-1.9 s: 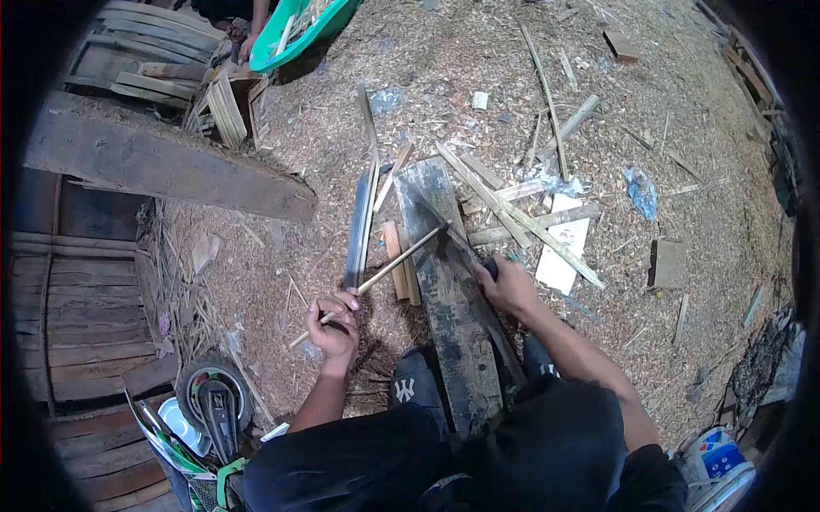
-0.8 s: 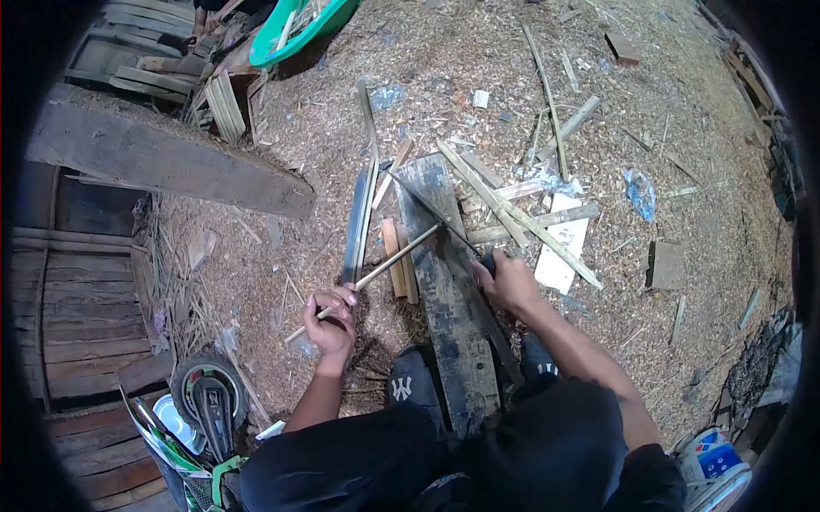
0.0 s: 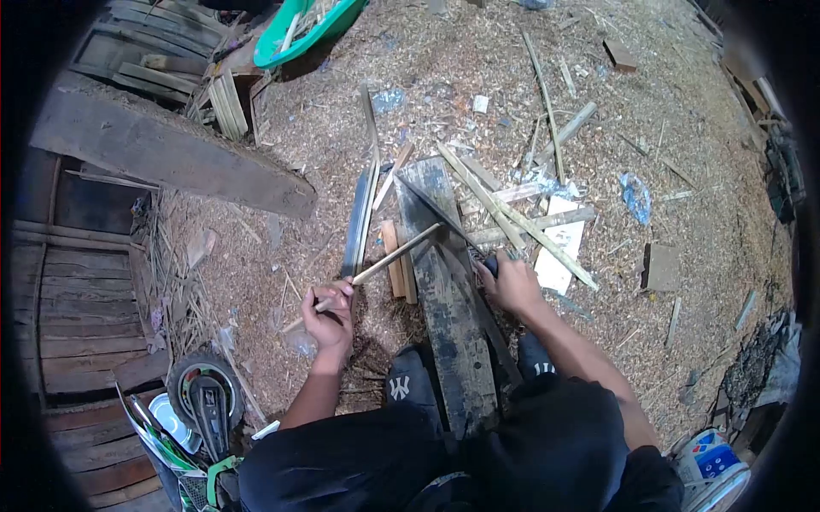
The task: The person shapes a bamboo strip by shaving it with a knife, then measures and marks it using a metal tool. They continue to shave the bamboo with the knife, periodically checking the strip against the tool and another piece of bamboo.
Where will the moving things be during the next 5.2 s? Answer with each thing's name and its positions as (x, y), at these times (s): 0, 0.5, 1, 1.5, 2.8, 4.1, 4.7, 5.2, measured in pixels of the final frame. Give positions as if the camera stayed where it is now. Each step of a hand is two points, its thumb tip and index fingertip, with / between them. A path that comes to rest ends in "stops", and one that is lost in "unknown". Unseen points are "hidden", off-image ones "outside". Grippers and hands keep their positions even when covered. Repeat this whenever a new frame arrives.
pointed pale bamboo strip: (363, 275) (348, 250) (325, 229) (339, 228) (369, 185) (356, 195) (349, 200) (354, 216)
large black-handled knife: (461, 234) (529, 226) (535, 256) stops
left hand: (304, 290)/(329, 297) (282, 267)/(292, 271) (246, 248)/(258, 252) (203, 235)/(260, 215) (251, 224)/(261, 214) (237, 218)/(253, 210) stops
right hand: (482, 266)/(500, 264) (549, 274)/(556, 263) (527, 239)/(504, 186) (492, 195)/(484, 206) (532, 155)/(513, 129) (518, 190)/(511, 166) (506, 194)/(512, 176) (506, 225)/(509, 203)

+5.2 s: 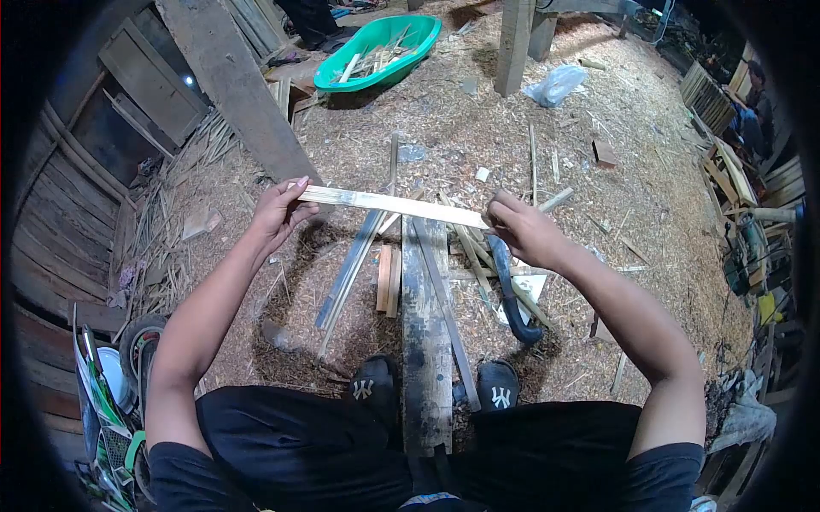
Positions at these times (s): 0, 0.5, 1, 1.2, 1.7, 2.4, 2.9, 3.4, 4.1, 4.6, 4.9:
pointed pale bamboo strip: (397, 205) (396, 212) (397, 212) (394, 200) (411, 180) (408, 183) (409, 185) stops
right hand: (493, 233)/(497, 219) (492, 244)/(491, 229) (494, 241)/(495, 229) (497, 222)/(506, 213) (503, 186)/(514, 175) (504, 182)/(511, 179) (504, 183)/(507, 179) (506, 184)/(505, 175) (506, 193)/(504, 191) (501, 193)/(502, 195) (508, 190)/(510, 189)

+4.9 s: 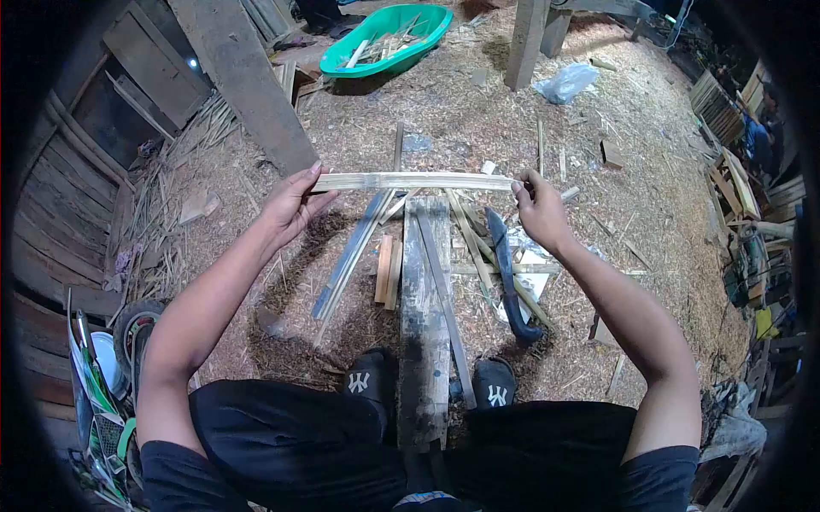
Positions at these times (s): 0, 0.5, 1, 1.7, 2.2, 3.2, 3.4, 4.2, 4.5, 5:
pointed pale bamboo strip: (416, 180) (416, 182) (416, 178) (410, 200) (420, 197) (426, 201) (426, 200) (422, 199) (410, 211) (404, 231)
left hand: (313, 163)/(328, 174) (312, 164)/(326, 174) (319, 168)/(332, 171) (347, 194)/(348, 192) (362, 194)/(363, 189) (370, 201)/(373, 199) (373, 197)/(372, 196) (384, 216)/(385, 215) (379, 236)/(378, 231) (379, 259)/(381, 250)
right hand: (518, 186)/(520, 186) (519, 189)/(517, 190) (513, 185)/(512, 183) (485, 195)/(485, 195) (482, 195)/(483, 196) (490, 198)/(489, 197) (496, 197)/(496, 195) (519, 215)/(517, 214) (512, 235)/(512, 237) (516, 253)/(514, 255)

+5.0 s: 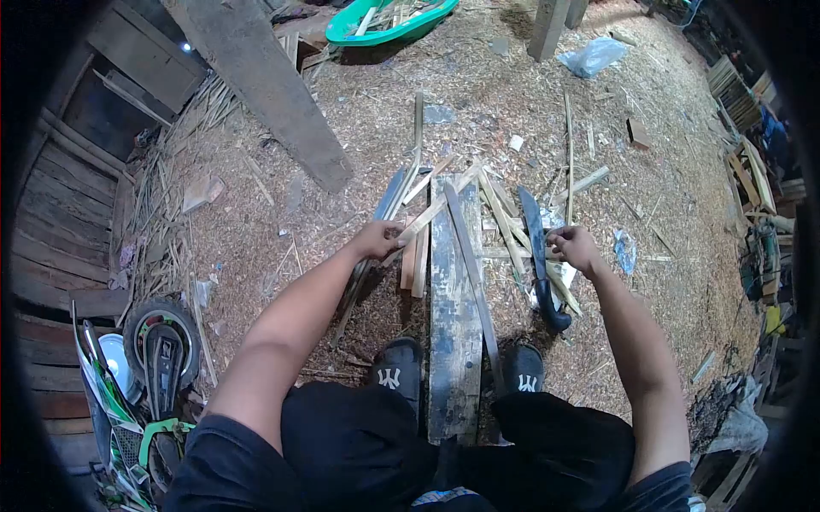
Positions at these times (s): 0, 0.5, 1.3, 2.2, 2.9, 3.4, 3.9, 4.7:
pointed pale bamboo strip: (432, 212) (430, 236) (424, 220) (450, 193) (456, 180) stops
long metal ruler: (475, 282) (478, 284) (483, 257) (480, 222) (471, 220) (464, 220) (465, 222) (468, 216)
left hand: (406, 244)/(407, 234) (414, 277)/(411, 271) (415, 272)/(415, 264) (439, 252)/(440, 243) (447, 246)/(447, 234) (447, 242)/(446, 231) (447, 241)/(447, 228) (452, 237)/(452, 228)
right hand: (552, 239)/(550, 240) (483, 291)/(494, 295) (478, 251)/(478, 253) (476, 212)/(477, 220) (471, 218)/(470, 223) (463, 225)/(462, 230) stops

